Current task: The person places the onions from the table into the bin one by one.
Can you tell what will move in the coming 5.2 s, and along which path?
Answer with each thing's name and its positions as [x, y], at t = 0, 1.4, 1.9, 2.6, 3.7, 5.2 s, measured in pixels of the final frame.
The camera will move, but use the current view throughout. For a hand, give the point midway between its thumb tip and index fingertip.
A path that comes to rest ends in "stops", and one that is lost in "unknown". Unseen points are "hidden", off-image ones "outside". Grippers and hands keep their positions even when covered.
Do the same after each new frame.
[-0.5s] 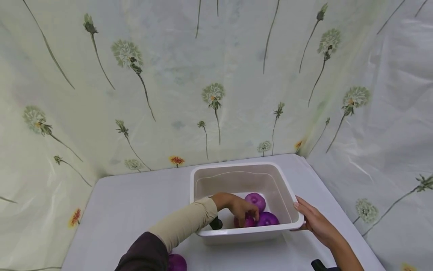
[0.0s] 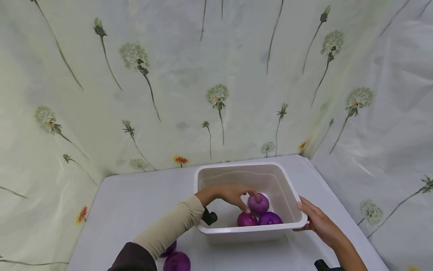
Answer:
dark purple onion: [168, 247] [161, 239] [161, 238] [161, 220] [197, 185] [241, 192]
left hand: [261, 204] [173, 233] [172, 233] [173, 214] [207, 183] [252, 191]

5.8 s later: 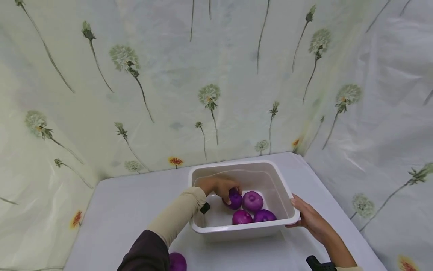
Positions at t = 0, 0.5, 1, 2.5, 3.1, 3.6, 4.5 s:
left hand: [242, 197] [243, 199] [244, 200] [249, 183] [219, 186] [178, 223] [183, 258]

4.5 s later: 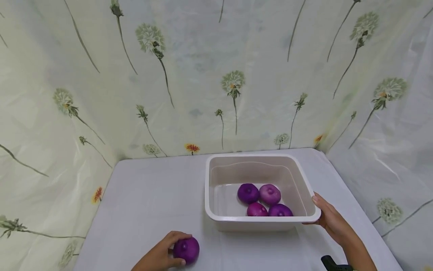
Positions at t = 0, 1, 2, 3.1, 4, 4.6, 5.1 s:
large purple onion: [186, 250] [181, 179] [235, 171] [250, 197] [255, 204] [240, 212] [235, 215]
left hand: [198, 245] [192, 177] [245, 170] [260, 195] [265, 200] [251, 213] [248, 215]

